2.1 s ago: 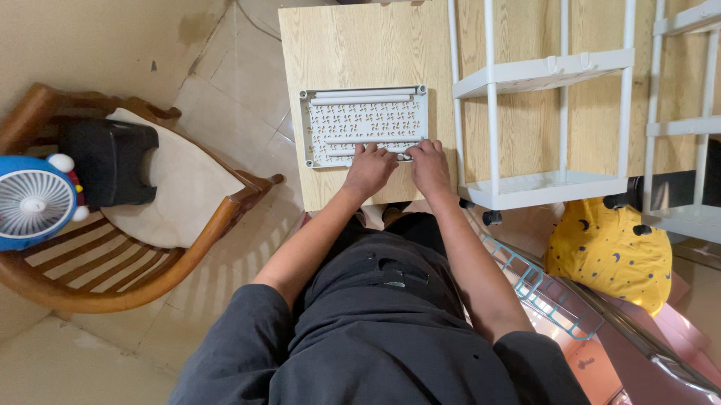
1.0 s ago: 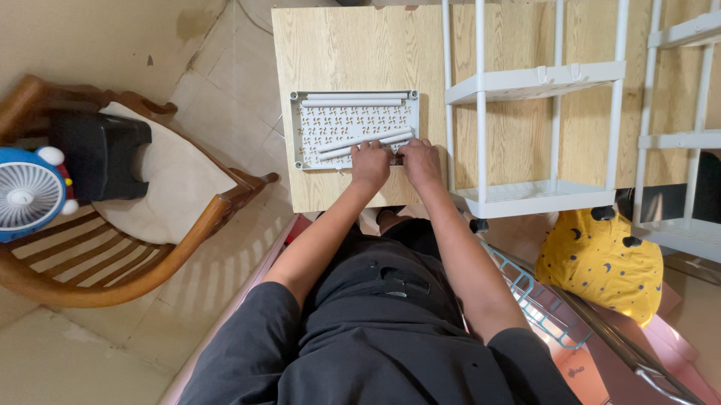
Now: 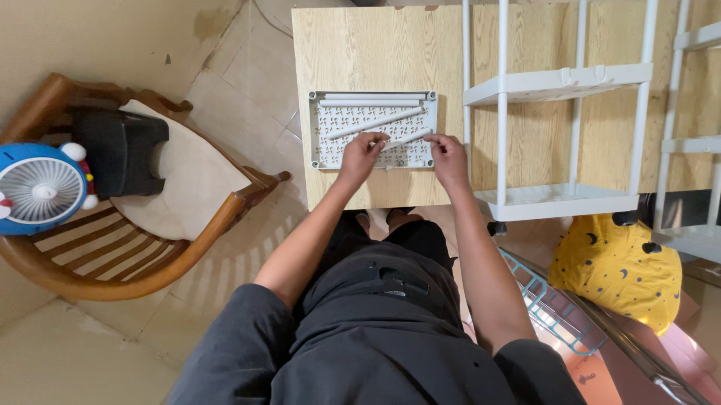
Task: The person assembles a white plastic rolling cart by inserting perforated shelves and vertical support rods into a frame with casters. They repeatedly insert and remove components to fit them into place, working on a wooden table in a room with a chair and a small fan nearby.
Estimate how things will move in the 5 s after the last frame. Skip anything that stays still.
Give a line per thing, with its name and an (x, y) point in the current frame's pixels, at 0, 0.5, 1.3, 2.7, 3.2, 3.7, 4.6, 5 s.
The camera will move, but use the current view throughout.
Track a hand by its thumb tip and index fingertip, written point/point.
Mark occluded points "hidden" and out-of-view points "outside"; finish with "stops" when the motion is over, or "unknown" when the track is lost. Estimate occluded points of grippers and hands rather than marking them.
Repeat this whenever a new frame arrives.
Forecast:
left hand: (384, 143)/(388, 136) (336, 124)/(331, 110) (316, 99)/(313, 91) (327, 112)/(315, 92) (329, 115)/(316, 88) (411, 175)/(413, 164) (395, 161)/(393, 156) (351, 154)/(347, 144)
right hand: (432, 145)/(425, 140) (437, 137)/(442, 128) (436, 97)/(436, 95) (437, 97)/(440, 96) (438, 108)/(442, 93) (432, 171)/(422, 156) (429, 174)/(423, 165) (429, 172)/(424, 167)

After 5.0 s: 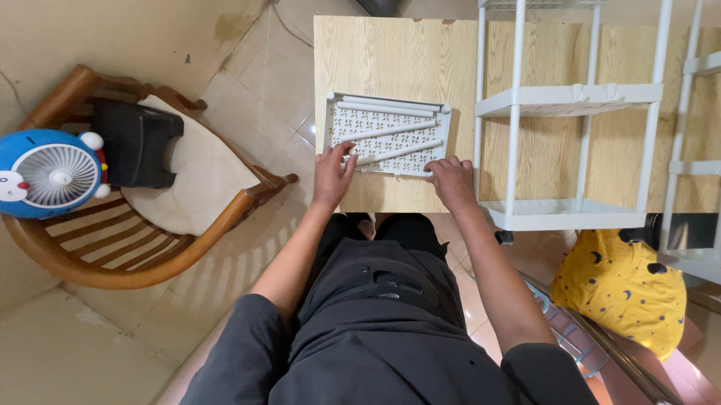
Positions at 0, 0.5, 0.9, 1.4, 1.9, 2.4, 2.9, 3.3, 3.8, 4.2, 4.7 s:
left hand: (356, 157)/(352, 147) (331, 166)/(323, 157) (328, 166)/(324, 158) (328, 165)/(325, 153) (327, 159)/(320, 145) (331, 159)/(323, 152) (333, 162)/(326, 157) (332, 167)/(325, 158) (340, 178)/(350, 161) (350, 178)/(354, 168) (349, 160)/(354, 149)
right hand: (432, 177)/(427, 172) (435, 171)/(441, 163) (436, 170)/(441, 161) (438, 173)/(441, 167) (441, 169)/(447, 161) (440, 166)/(444, 161) (441, 169)/(445, 167) (442, 173)/(448, 169) (425, 159)/(425, 144) (412, 153)/(408, 143) (416, 156)/(415, 146)

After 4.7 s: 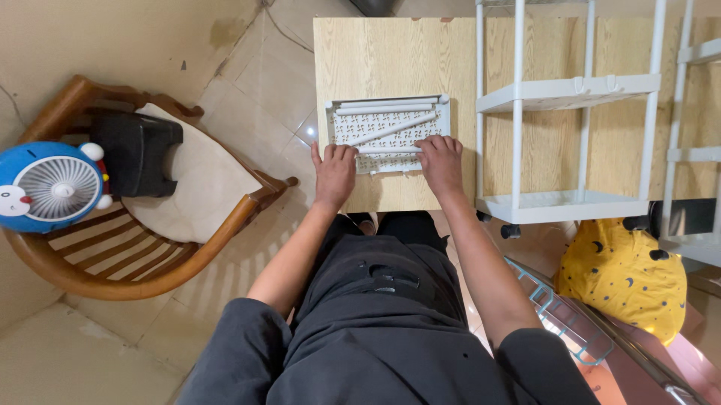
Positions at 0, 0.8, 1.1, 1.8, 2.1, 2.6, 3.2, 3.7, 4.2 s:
white plastic support rod: (393, 129) (388, 123) (386, 129) (369, 92) (374, 93) (372, 91) (378, 88) stops
white plastic support rod: (403, 150) (416, 150) (421, 130) (410, 59) (394, 75) (390, 84) (395, 79) stops
white plastic support rod: (384, 109) (384, 109) (384, 109) (384, 109) (384, 109) (384, 109) (384, 109) (383, 119) (383, 76)
left hand: (352, 162)/(356, 151) (350, 147)/(350, 134) (347, 143)/(348, 138) (323, 91)/(331, 87) (338, 94)/(340, 88) (339, 92)/(340, 94) (354, 125)/(355, 112) (359, 131)/(360, 121) (345, 98)/(343, 77)
right hand: (418, 155)/(417, 145) (430, 158)/(429, 148) (437, 143)/(437, 133) (430, 75)/(427, 65) (414, 85)/(407, 78) (407, 90)/(398, 86) (406, 120)/(404, 109) (403, 131)/(402, 122) (419, 83)/(415, 75)

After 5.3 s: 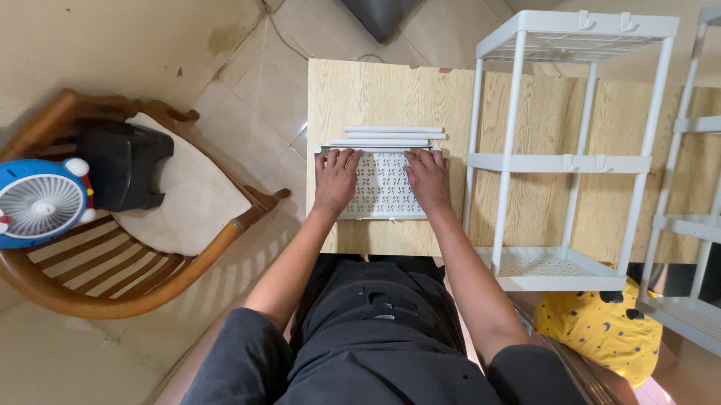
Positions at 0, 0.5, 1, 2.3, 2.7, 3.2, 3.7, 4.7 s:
white plastic support rod: (382, 151) (383, 167) (395, 122) (410, 100) stops
white three-tier rolling cart: (559, 163) (559, 163) (559, 163) (559, 163) (559, 163) (559, 163) (559, 163) (621, 175)
left hand: (352, 171)/(359, 149) (348, 172)/(354, 161) (360, 127)/(365, 116) (361, 163)/(364, 139) (370, 198)/(375, 181) (435, 209)/(446, 191) (534, 209)/(544, 182) (580, 244)/(554, 201)
right hand: (404, 168)/(405, 153) (408, 171)/(406, 163) (425, 127)/(422, 117) (418, 150)/(420, 137) (442, 206)/(447, 194) (544, 268)/(555, 257) (641, 275)/(656, 263) (707, 246)/(715, 229)

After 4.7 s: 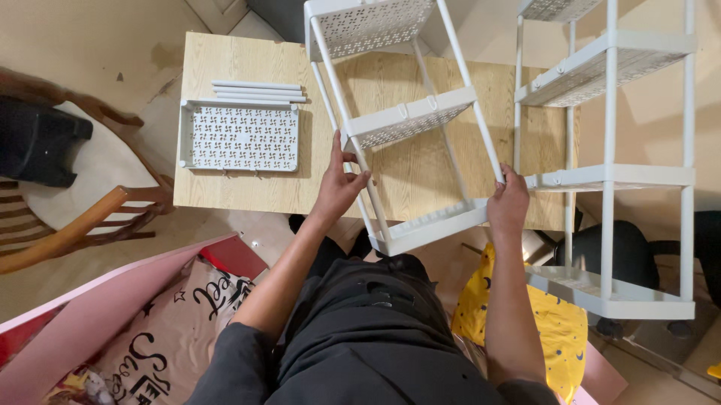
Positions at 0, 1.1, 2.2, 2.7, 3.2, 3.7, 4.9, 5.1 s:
white three-tier rolling cart: (409, 120) (402, 112) (406, 98) (398, 82) (381, 58) (381, 80) (410, 113) (416, 118)
left hand: (366, 175)/(333, 133) (320, 135)/(316, 106) (299, 51)/(309, 32) (284, 16)/outside (259, 90)/(251, 62) (304, 181)/(298, 163) (358, 235)/(366, 225) (323, 205)/(327, 200)
right hand: (501, 184)/(502, 166) (393, 184)/(399, 167) (393, 168)/(395, 157) (422, 159)/(422, 143) (446, 138)/(436, 121) (453, 132)/(444, 123) (432, 174)/(460, 157) (431, 180)/(456, 162)

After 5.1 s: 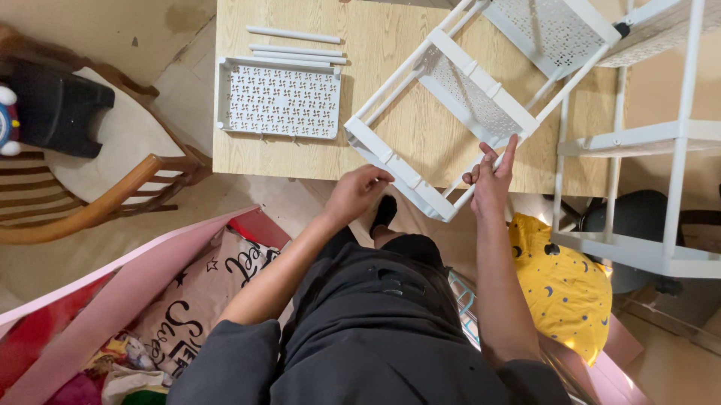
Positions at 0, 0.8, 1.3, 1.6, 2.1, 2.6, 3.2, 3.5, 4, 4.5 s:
white plastic support rod: (294, 34) (294, 34) (294, 34) (294, 34) (294, 34) (285, 46) (284, 40) (362, 117) (433, 251) (420, 252)
left hand: (385, 185)/(389, 180) (343, 175)/(352, 163) (321, 156)/(328, 143) (292, 136)/(297, 125) (229, 57)/(232, 46) (236, 41)/(243, 33) (227, 40)/(231, 32) (302, 125)/(305, 114) (403, 203)/(412, 193) (432, 211)/(458, 184)
right hand: (489, 158)/(515, 138) (439, 176)/(444, 157) (392, 140)/(387, 128) (355, 105)/(350, 94) (316, 52)/(313, 42) (319, 51)/(317, 43) (317, 38)/(321, 31) (386, 110)/(381, 105) (447, 226)/(443, 218) (432, 228)/(456, 213)

